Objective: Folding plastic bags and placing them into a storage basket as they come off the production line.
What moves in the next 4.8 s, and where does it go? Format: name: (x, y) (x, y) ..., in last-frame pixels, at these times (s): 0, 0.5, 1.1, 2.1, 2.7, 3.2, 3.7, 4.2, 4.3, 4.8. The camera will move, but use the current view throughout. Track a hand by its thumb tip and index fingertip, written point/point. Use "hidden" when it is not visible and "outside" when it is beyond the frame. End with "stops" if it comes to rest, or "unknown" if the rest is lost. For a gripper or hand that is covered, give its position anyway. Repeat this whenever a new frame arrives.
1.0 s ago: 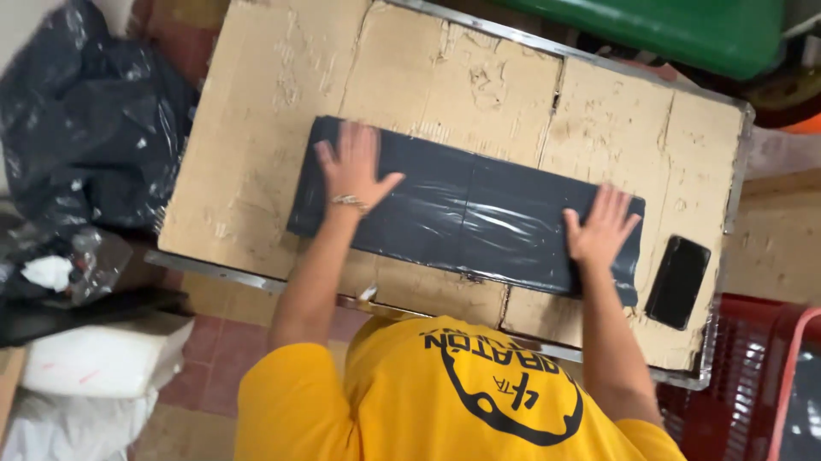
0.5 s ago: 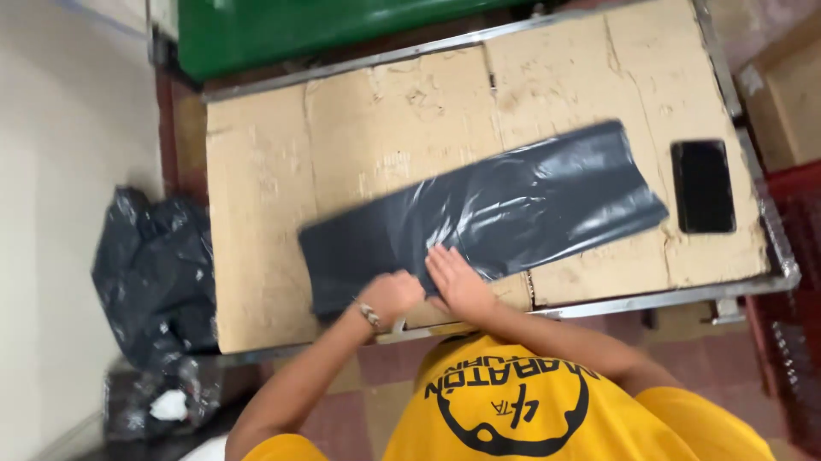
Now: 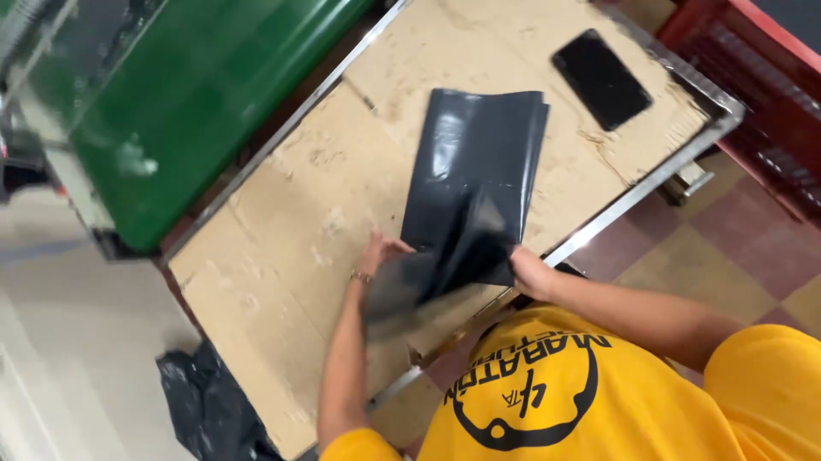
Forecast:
stack of black plastic bags: (464, 211) (465, 181) (461, 183) outside outside outside outside outside stops
left hand: (382, 228)/(406, 246) (398, 234)/(397, 240) (415, 171)/(396, 169) outside (708, 19)/(698, 11) outside (817, 61)/(784, 66) (669, 161)/(658, 169) (628, 187)/(618, 197) (477, 275)/(471, 281)
right hand: (483, 253)/(475, 260) (509, 246)/(513, 248) (523, 230)/(526, 225) outside outside (803, 1)/outside outside outside outside (445, 178)/(442, 146)

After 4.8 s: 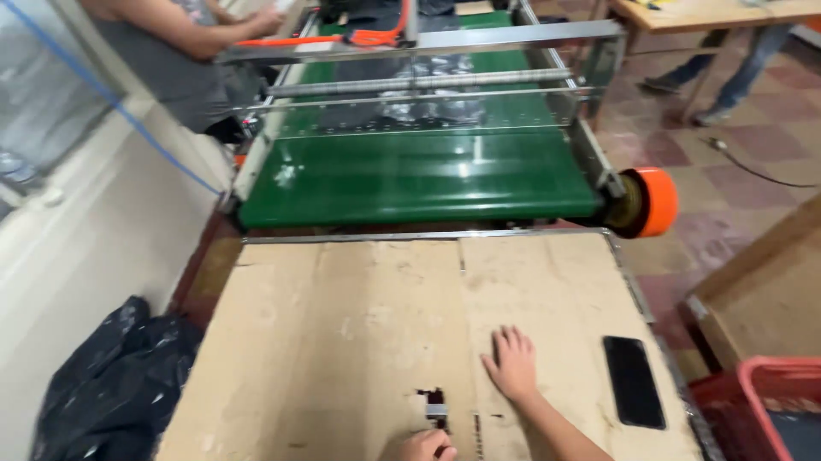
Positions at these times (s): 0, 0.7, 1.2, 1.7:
left hand: (452, 450)/(444, 450) (363, 336)/(361, 342) stops

